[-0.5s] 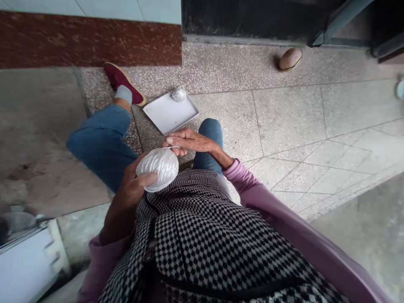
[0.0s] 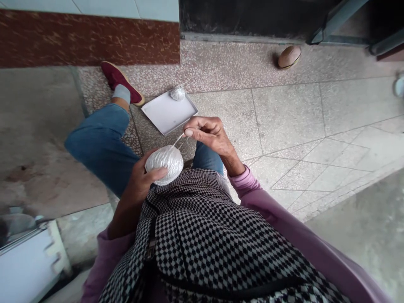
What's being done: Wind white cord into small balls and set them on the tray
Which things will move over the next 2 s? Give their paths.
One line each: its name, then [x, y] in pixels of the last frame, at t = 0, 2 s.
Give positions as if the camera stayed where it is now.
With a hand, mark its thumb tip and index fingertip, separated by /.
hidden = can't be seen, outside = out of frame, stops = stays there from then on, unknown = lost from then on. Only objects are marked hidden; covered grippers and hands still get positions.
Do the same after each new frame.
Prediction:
large white cord ball: [165, 164] [161, 154]
left hand: [166, 169]/[165, 152] [154, 153]/[160, 142]
right hand: [176, 130]/[185, 136] [155, 137]/[176, 143]

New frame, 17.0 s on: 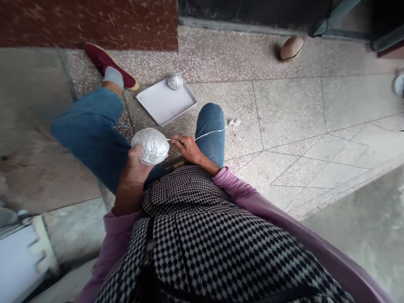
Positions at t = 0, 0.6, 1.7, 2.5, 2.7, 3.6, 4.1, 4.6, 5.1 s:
large white cord ball: [150, 146] [164, 146] [173, 158] [169, 149] [170, 147] [173, 146] [172, 150] [158, 142] [156, 140]
loose white cord: [205, 135] [206, 137] [218, 137] [211, 139] [212, 139] [175, 143] [223, 141] [210, 145] [212, 153]
left hand: [140, 140]/[148, 135] [175, 157]/[150, 133] [174, 160]/[172, 152] [171, 150]/[163, 135] [171, 152]/[164, 136] [173, 151]/[166, 135] [169, 154]/[168, 138] [155, 142]/[154, 133] [161, 142]/[146, 132]
right hand: [161, 140]/[170, 149] [163, 150]/[173, 154] [158, 129]/[180, 136] [171, 139]/[182, 145] [169, 136]/[181, 143] [165, 133]/[179, 138] [161, 123]/[179, 131] [160, 143]/[174, 150] [157, 162]/[168, 166]

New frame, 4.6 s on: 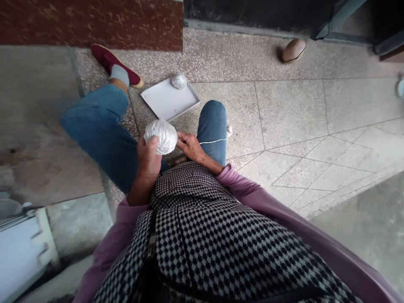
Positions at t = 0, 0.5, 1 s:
large white cord ball: [161, 136] [159, 135] [174, 145]
left hand: [158, 135]/[157, 128] [164, 137]/[149, 128] [171, 141]/[172, 137]
right hand: [162, 138]/[176, 145] [160, 156]/[170, 160] [166, 127]/[185, 132]

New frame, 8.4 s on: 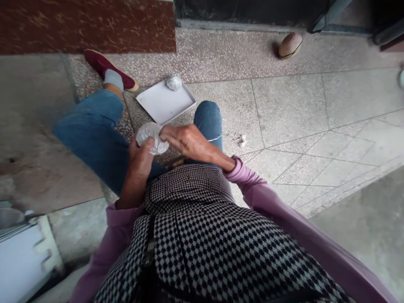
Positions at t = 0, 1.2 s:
loose white cord: [215, 139] [210, 153]
left hand: [153, 136]/[147, 132] [161, 139]/[145, 132]
right hand: [153, 141]/[163, 145] [152, 164]/[168, 164]

